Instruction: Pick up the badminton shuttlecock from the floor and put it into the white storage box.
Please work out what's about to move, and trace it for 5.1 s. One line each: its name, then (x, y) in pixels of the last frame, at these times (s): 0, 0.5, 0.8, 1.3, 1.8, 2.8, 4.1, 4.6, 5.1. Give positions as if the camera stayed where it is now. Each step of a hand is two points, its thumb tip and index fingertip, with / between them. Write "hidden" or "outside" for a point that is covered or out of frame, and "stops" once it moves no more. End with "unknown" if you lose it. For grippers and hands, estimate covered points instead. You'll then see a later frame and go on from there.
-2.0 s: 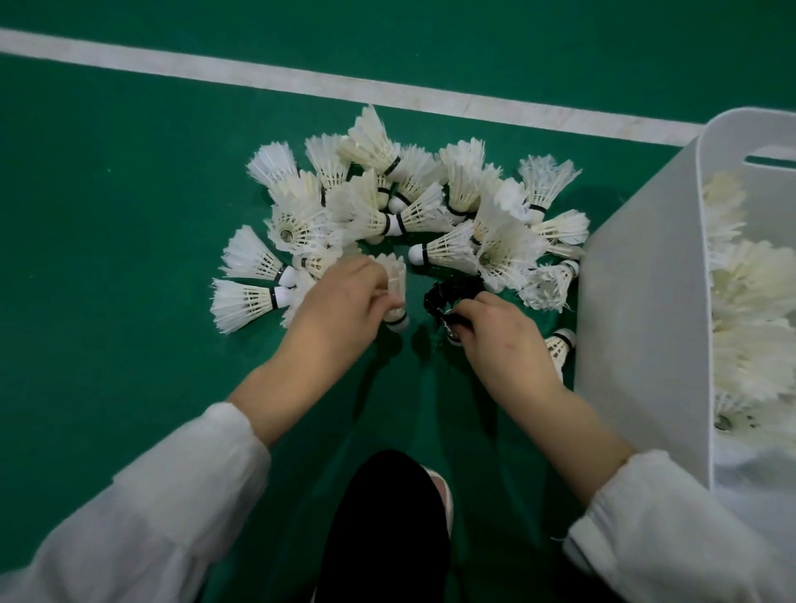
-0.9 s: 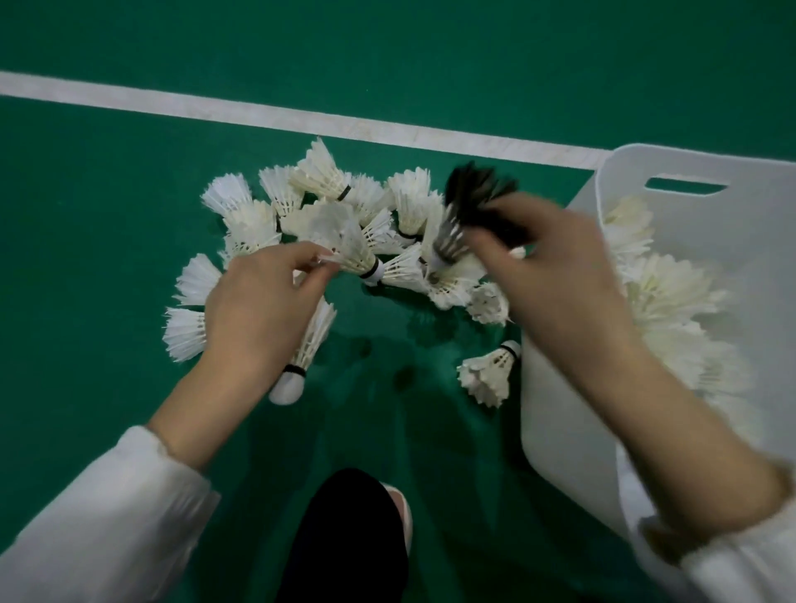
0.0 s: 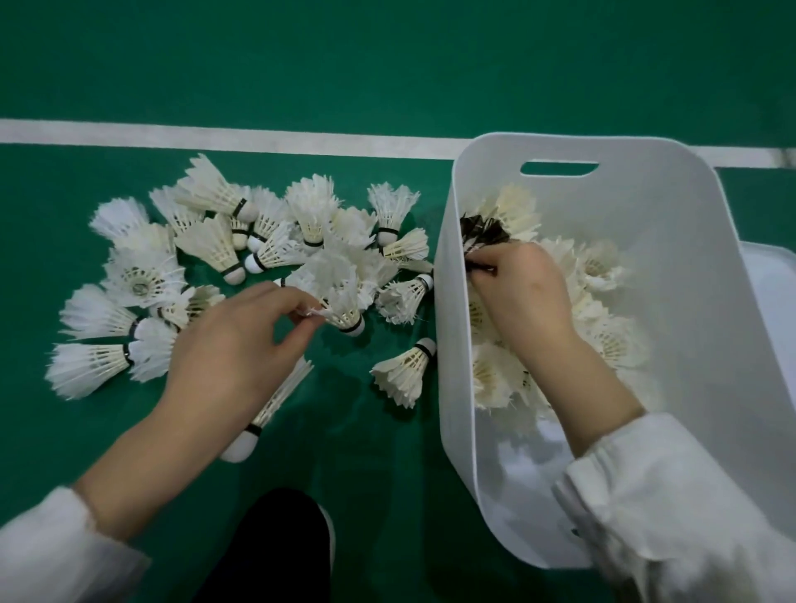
white feather shuttlecock: (333, 292) (344, 297) (345, 293) (334, 266) (602, 202) (587, 221) hidden hidden hidden
white feather shuttlecock: (269, 408) (275, 417) (276, 421) (245, 392) (335, 295) (360, 322) (376, 287) (358, 308) (291, 332)
cream feather shuttlecock: hidden hidden hidden hidden hidden (359, 274) (571, 221) (581, 221) (581, 221)
left hand: (321, 310)/(318, 308) (326, 316)/(330, 313) (329, 318)/(333, 311) (276, 275)/(242, 231) (342, 328)/(340, 327) (363, 328)/(352, 311) (350, 288)/(347, 294) (334, 314)/(334, 320) (162, 367)/(141, 362)
right hand: (482, 264)/(462, 246) (471, 270)/(468, 236) (430, 237)/(399, 221) (352, 288)/(348, 286) (608, 217)/(611, 213) (371, 325)/(362, 317) (580, 231)/(574, 232) (349, 313)/(336, 260) (294, 343)/(308, 349)

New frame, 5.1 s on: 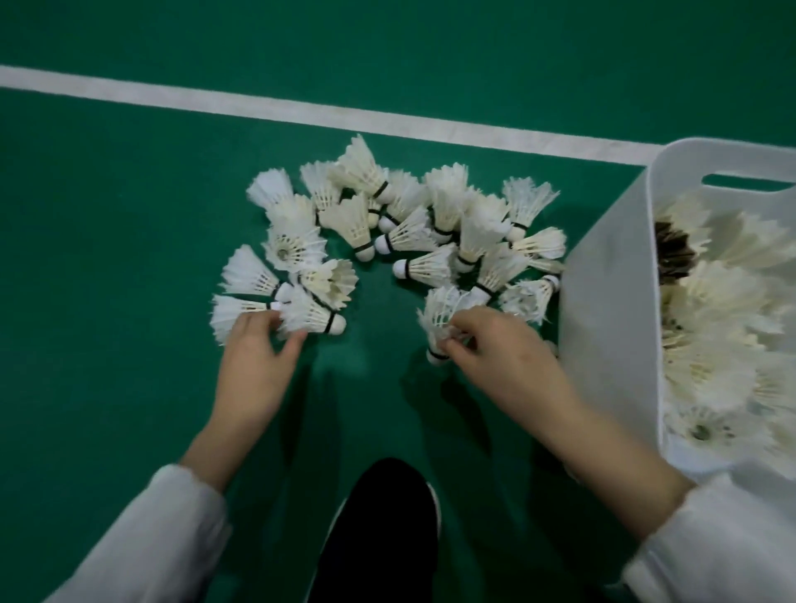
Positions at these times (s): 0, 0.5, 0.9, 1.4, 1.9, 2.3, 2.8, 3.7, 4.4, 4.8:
white feather shuttlecock: (444, 321) (441, 320) (477, 255) outside (789, 296) outside outside hidden hidden hidden
white feather shuttlecock: (308, 315) (318, 379) (326, 356) (436, 360) (475, 395) (497, 396) (547, 344) (619, 269) outside (750, 337)
cream feather shuttlecock: (328, 282) (328, 282) (347, 275) (482, 278) (513, 310) (546, 310) (682, 250) hidden hidden outside
left hand: (302, 333)/(281, 325) (335, 301)/(301, 299) (319, 268)/(311, 298) (478, 258)/(444, 300) (522, 296)/(481, 335) (548, 286)/(505, 331) (607, 270)/(516, 306) (615, 304)/(590, 297) (502, 336)/(499, 326) (493, 398)/(500, 343)
right hand: (441, 331)/(451, 339) (438, 332)/(445, 341) (473, 282)/(470, 286) outside (795, 327)/(774, 329) outside/(772, 259) (735, 284)/(714, 276) outside outside (788, 376)/(749, 359)

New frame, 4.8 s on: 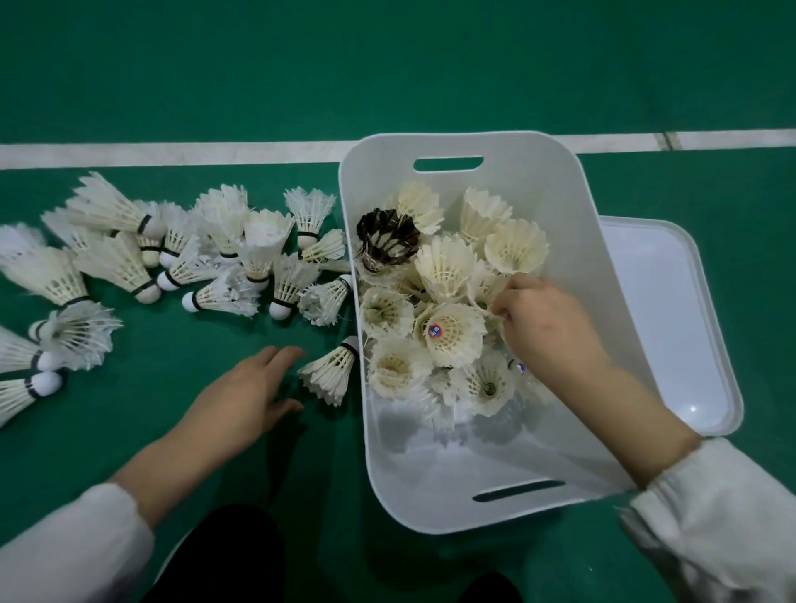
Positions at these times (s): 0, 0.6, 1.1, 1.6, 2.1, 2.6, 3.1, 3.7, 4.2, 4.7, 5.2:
white feather shuttlecock: (489, 288) (496, 313) stops
cream feather shuttlecock: (330, 372) (313, 378) (222, 334) (196, 352) (195, 338) (193, 339) (195, 339) (346, 150) (568, 222) (522, 253) (519, 271)
frayed white shuttlecock: (77, 333) (77, 333) (77, 333) (77, 333) (90, 317) (38, 546) (28, 511) (147, 407) (224, 426) (248, 428) (268, 420)
white shuttlecock with yellow center: (25, 394) (25, 394) (25, 394) (25, 394) (25, 394) (25, 394) (10, 403) (191, 284) (283, 311) (311, 318) (310, 305)
left hand: (303, 404)/(305, 348) (299, 358)/(285, 376) (192, 325)/(180, 358) (36, 362)/(15, 330) (44, 351)/(49, 352) (1, 454)/outside outside (148, 305)/(161, 297) (271, 329)/(273, 318) (301, 338)/(302, 329) (305, 334)/(307, 333)
right hand: (519, 314)/(498, 307) (515, 311)/(498, 291) (220, 365)/(207, 337) (183, 365)/(198, 365) (189, 351)/(193, 353) (181, 357)/(192, 357) (187, 353)/(196, 352) (336, 163)/(339, 151) (565, 235)/(559, 232) (509, 271)/(509, 259) (346, 347)/(312, 303)

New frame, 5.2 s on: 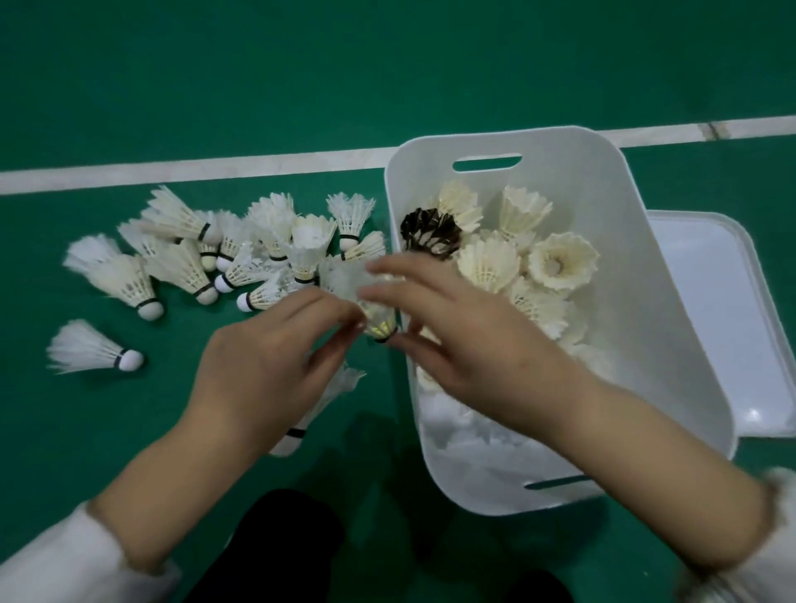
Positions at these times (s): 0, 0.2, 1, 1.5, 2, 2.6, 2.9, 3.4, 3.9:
frayed white shuttlecock: (321, 405) (318, 406) (332, 304) (475, 269) (498, 363) (446, 363) hidden hidden hidden
white shuttlecock with yellow center: (361, 296) (371, 281) (426, 296) (431, 311) stops
white feather shuttlecock: (91, 349) (91, 349) (91, 349) (91, 349) (91, 349) (91, 349) (91, 349) (101, 347) (117, 350)
white feather shuttlecock: (267, 293) (267, 293) (267, 293) (267, 293) (267, 293) (267, 293) (267, 293) (261, 293) (253, 325)
left hand: (358, 321)/(358, 323) (355, 327)/(359, 286) (316, 318)/(315, 321) (446, 298)/(456, 259) (335, 373)/(333, 374) (294, 371)/(295, 372) (202, 357)/(208, 353) (60, 343)/(37, 329) (92, 277)/(73, 257)
right hand: (395, 335)/(363, 293) (386, 297)/(376, 293) (437, 320)/(416, 303) (494, 294)/(490, 282) (512, 392)/(507, 395) (444, 391)/(424, 373) (303, 306)/(293, 289) (258, 303)/(284, 291) (239, 308)/(250, 308)

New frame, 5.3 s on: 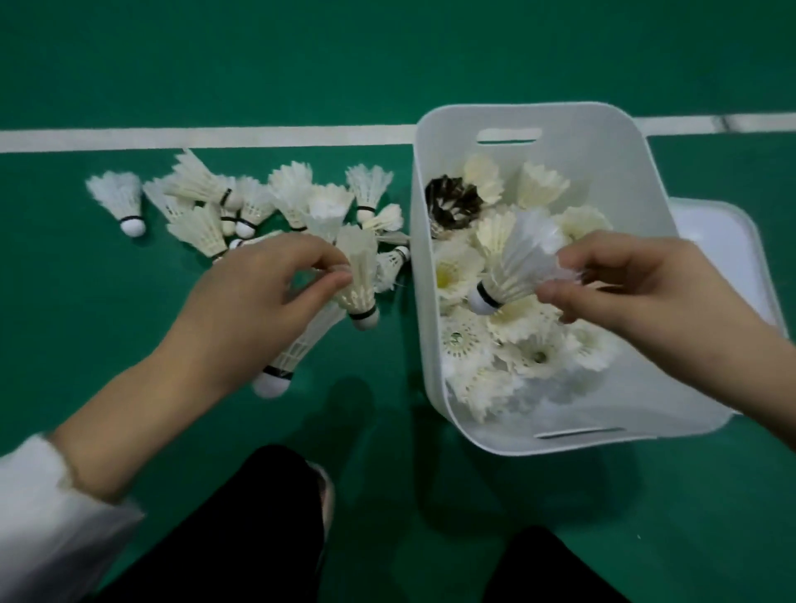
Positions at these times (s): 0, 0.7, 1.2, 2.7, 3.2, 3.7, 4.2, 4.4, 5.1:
white feather shuttlecock: (298, 351) (330, 380) (337, 371) (392, 293) (431, 290) (473, 385) stops
cream feather shuttlecock: (357, 274) (390, 298) (393, 281) (481, 400) (481, 400) hidden hidden hidden hidden
white feather shuttlecock: (519, 261) (462, 341) hidden hidden hidden hidden hidden hidden hidden
white feather shuttlecock: (327, 210) (327, 210) (327, 210) (327, 210) (327, 210) (327, 210) (327, 210) (327, 210) (313, 240)
left hand: (349, 272)/(348, 274) (391, 318)/(386, 315) (391, 308)/(392, 302) (386, 315)/(380, 308) (430, 304)/(419, 292) (325, 314)/(331, 310) (287, 299)/(291, 289) (248, 284)/(256, 256) (227, 258)/(239, 262)
right hand: (536, 288)/(547, 276) (478, 354)/(460, 355) (411, 321)/(393, 285) (477, 379)/(463, 359) (452, 310)/(447, 297) (489, 407)/(481, 406) (384, 277)/(374, 278) (317, 241)/(307, 221) (310, 231)/(321, 245)

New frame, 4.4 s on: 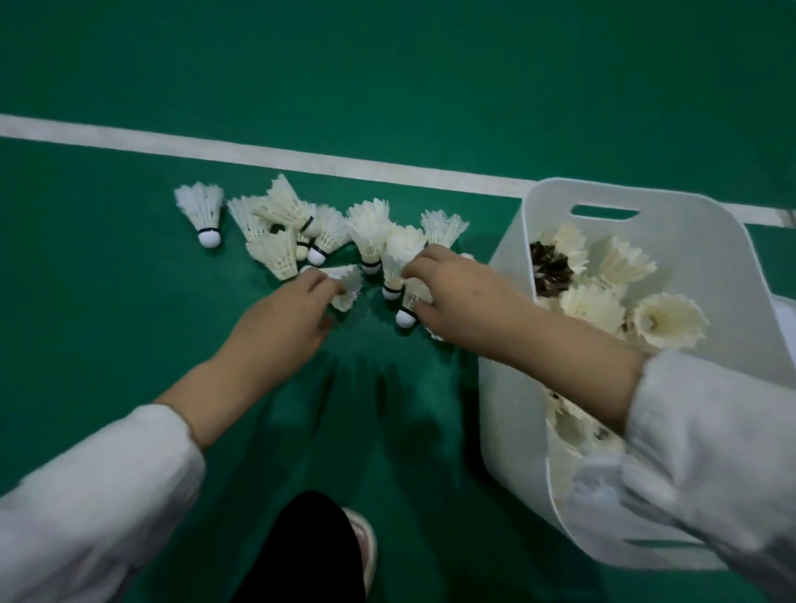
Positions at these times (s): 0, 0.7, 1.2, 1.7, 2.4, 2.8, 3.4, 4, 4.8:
white feather shuttlecock: (341, 283) (338, 279) (255, 313) (313, 382) (464, 469) (470, 471) (484, 458) (518, 366) (594, 365)
white feather shuttlecock: (399, 259) (390, 282) (369, 278) (503, 272) (654, 477) (597, 476) (654, 508) (654, 508) hidden
cream feather shuttlecock: (276, 254) (276, 254) (280, 263) (378, 287) (541, 364) (547, 364) (552, 370) (633, 461) (718, 517)
left hand: (326, 319)/(338, 292) (307, 288)/(316, 293) (266, 242)/(253, 217) (373, 291)/(373, 288) (574, 382)/(554, 366) (582, 389)/(562, 370) (577, 404)/(560, 393) (527, 413)/(515, 409) (602, 401)/(578, 390)
right hand: (414, 293)/(402, 270) (394, 274)/(400, 289) (372, 268)/(381, 284) (522, 271)/(514, 278) (664, 509)/(647, 504) (631, 496)/(583, 479) (576, 397)/(555, 368) (660, 497)/(638, 488) (717, 393)/(706, 353)

